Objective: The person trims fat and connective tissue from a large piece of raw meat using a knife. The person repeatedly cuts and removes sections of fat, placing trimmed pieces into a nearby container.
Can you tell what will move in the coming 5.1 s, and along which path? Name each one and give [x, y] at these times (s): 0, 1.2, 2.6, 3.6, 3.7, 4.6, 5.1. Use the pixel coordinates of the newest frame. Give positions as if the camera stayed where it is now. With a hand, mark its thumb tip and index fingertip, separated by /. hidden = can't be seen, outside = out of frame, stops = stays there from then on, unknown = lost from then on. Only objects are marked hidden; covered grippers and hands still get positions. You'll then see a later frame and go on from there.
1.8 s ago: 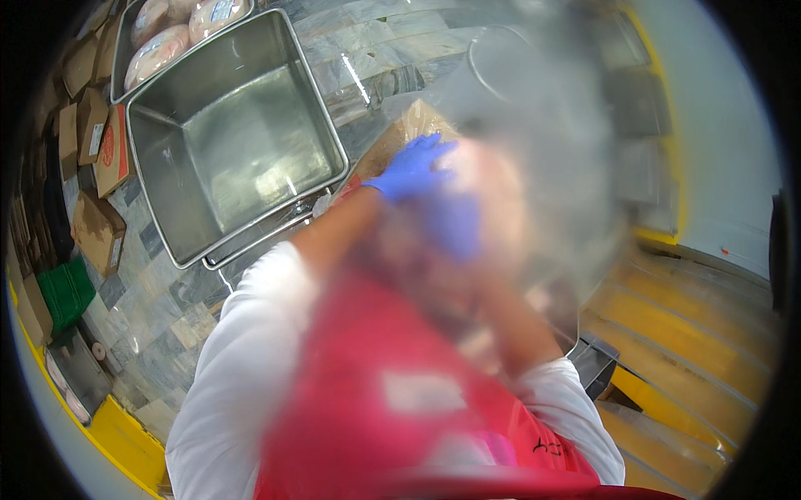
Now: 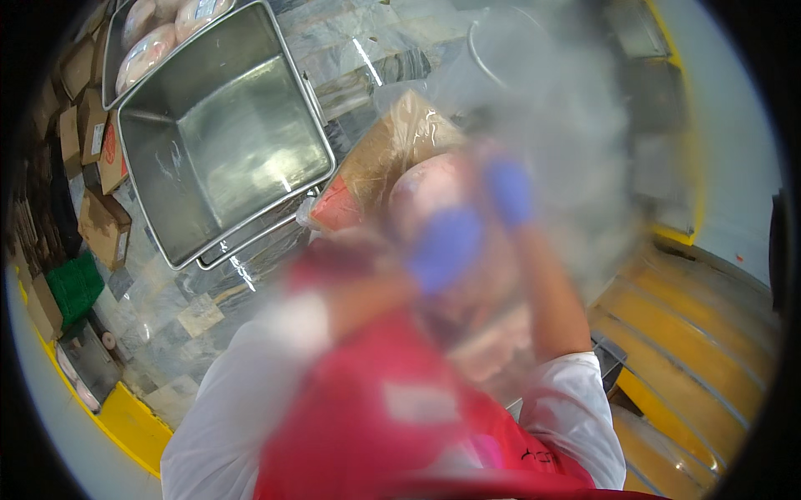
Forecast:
large piece of raw meat: [448, 219] [446, 208] [463, 221] [431, 212] [437, 210] [434, 215] [434, 218]
left hand: [479, 245]/[471, 233] [471, 226]/[470, 221] [472, 221]/[461, 209] [420, 273]/[449, 250] [426, 278]/[455, 252] [449, 193]/[458, 157] [440, 190]/[457, 156]
right hand: [489, 162]/[486, 169] [476, 119]/[473, 135] [498, 220]/[520, 215] [428, 272]/[438, 250] [425, 274]/[433, 250] [404, 277]/[412, 254] [387, 280]/[393, 257]

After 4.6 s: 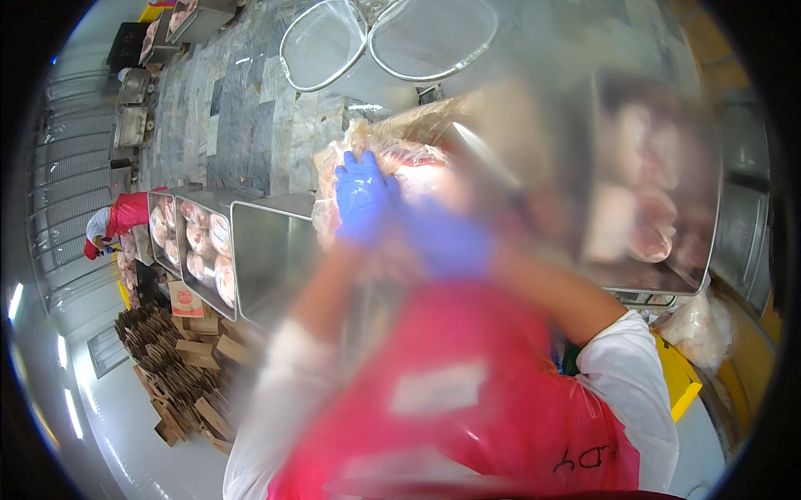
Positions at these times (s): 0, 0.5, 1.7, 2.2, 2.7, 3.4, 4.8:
large piece of raw meat: [394, 203] [398, 204] [395, 206] [399, 219] [410, 215] [412, 208] [396, 211]
long butcher knife: [503, 174] [503, 174] [503, 174] [493, 175] [517, 181] [493, 167] [512, 215]
left hand: [390, 178]/[364, 154] [382, 183]/[359, 157] [361, 179]/[357, 167] [367, 179]/[352, 156] [390, 182]/[362, 151] [404, 155]/[371, 143] [386, 146]/[380, 144]
right hand: [421, 261]/[411, 241] [410, 275]/[400, 257] [443, 220]/[439, 195] [515, 224]/[521, 204] [543, 222]/[550, 206] [532, 206]/[520, 173] [532, 260]/[540, 256]

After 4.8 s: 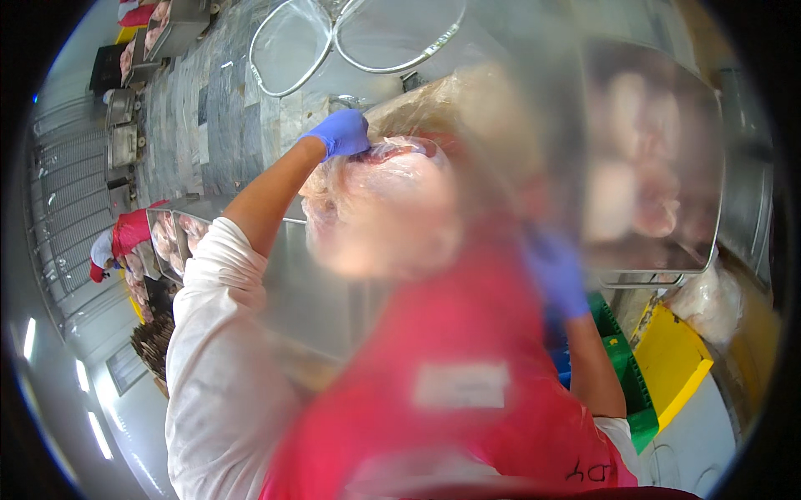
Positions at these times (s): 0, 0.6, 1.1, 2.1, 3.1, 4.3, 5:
large piece of raw meat: [382, 209] [376, 211] [373, 213] [385, 204] [391, 190] [397, 198] [404, 183]
long butcher knife: [501, 204] [512, 213] [513, 209] [503, 226] [513, 257] [507, 174] [499, 202]
left hand: [363, 144]/[358, 142] [361, 151]/[356, 151] [353, 145]/[348, 148] [445, 233]/[442, 233] [378, 165]/[367, 147] [381, 142]/[371, 131] [364, 133]/[357, 124]
right hand: [524, 250]/[533, 245] [534, 258]/[543, 251] [539, 266]/[546, 258] [531, 279]/[539, 265] [545, 304]/[550, 272] [549, 206]/[535, 177] [519, 256]/[524, 231]

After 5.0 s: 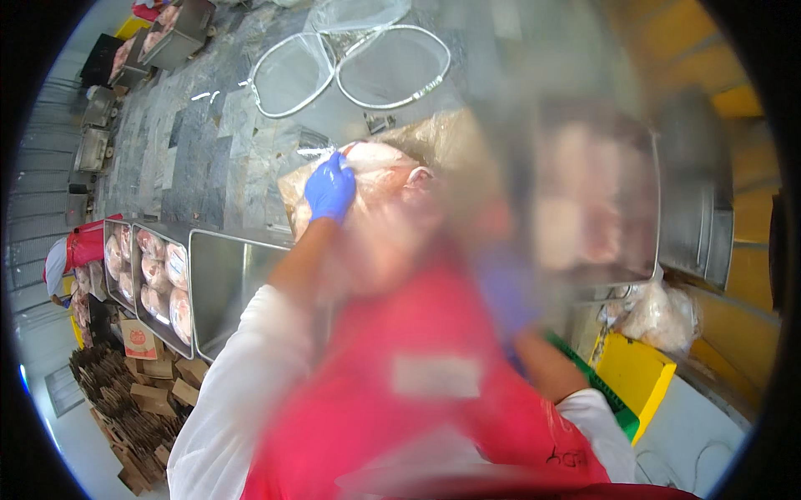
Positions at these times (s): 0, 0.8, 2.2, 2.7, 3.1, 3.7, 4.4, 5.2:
long butcher knife: [461, 225] [459, 185] [442, 191] [463, 217] [436, 224] [466, 203] [472, 209] [478, 216]
left hand: [346, 160]/[338, 154] [347, 161]/[341, 153] [346, 166]/[340, 154] [345, 168]/[343, 161] [330, 164]/[328, 157] [344, 167]/[338, 156] stops
right hand: [480, 274]/[483, 249] [506, 194]/[495, 174] [490, 179]/[475, 167] [497, 253]/[487, 227] [457, 272]/[457, 248] [508, 205]/[497, 180] [502, 246]/[494, 221] [518, 252]/[507, 227]

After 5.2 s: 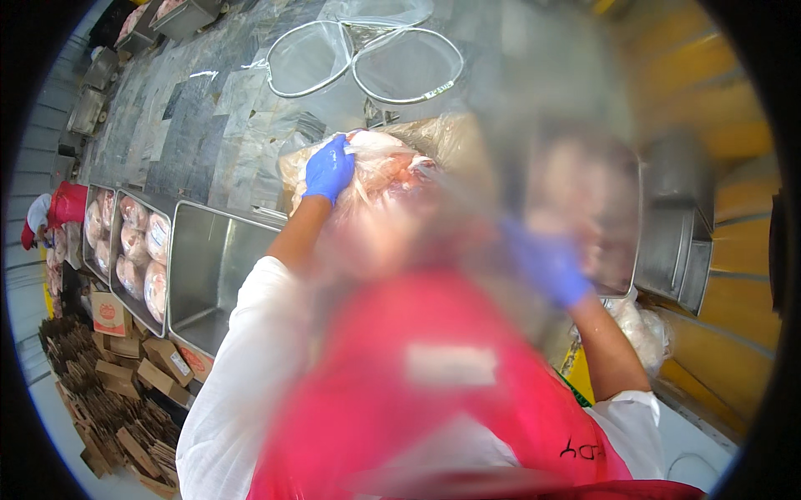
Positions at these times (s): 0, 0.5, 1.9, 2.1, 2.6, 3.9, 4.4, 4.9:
long butcher knife: [478, 210] [453, 181] [444, 190] [475, 188] [448, 158] [438, 207] [459, 213] [465, 217]
left hand: [347, 147]/[341, 135] [354, 146]/[350, 138] [342, 159]/[334, 152] [350, 161]/[341, 147] [359, 149]/[356, 143] [332, 150]/[325, 146] [326, 156]/[320, 150] [388, 173]/[381, 151]
right hand: [511, 248]/[504, 223] [492, 176]/[484, 173] [472, 227]/[471, 205] [517, 211]/[507, 188] [479, 158]/[475, 157] [453, 249]/[448, 235] [494, 245]/[491, 218] [497, 258]/[493, 232]

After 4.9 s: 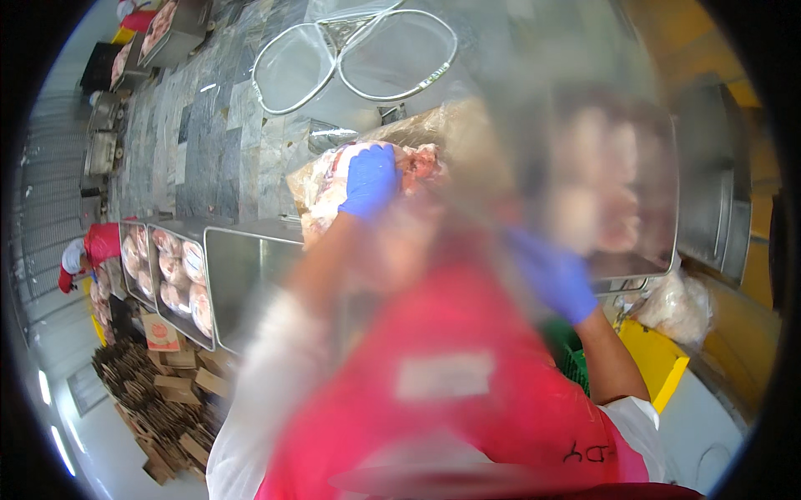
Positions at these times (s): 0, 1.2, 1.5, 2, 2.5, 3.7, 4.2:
long butcher knife: [482, 219] [535, 254] [499, 244] [532, 268] [501, 255] [463, 245] [461, 250]
left hand: [399, 174]/[388, 152] [430, 238]/[434, 215] [432, 243]/[419, 195] [430, 243]/[434, 219] [376, 271]/[364, 270] [342, 205]/[314, 202] [333, 197]/[321, 189]
right hand: [520, 261]/[514, 232] [569, 275]/[567, 248] [534, 279]/[530, 250] [564, 298]/[560, 270] [544, 291]/[535, 263] [528, 272]/[503, 251] [518, 279]/[489, 254]

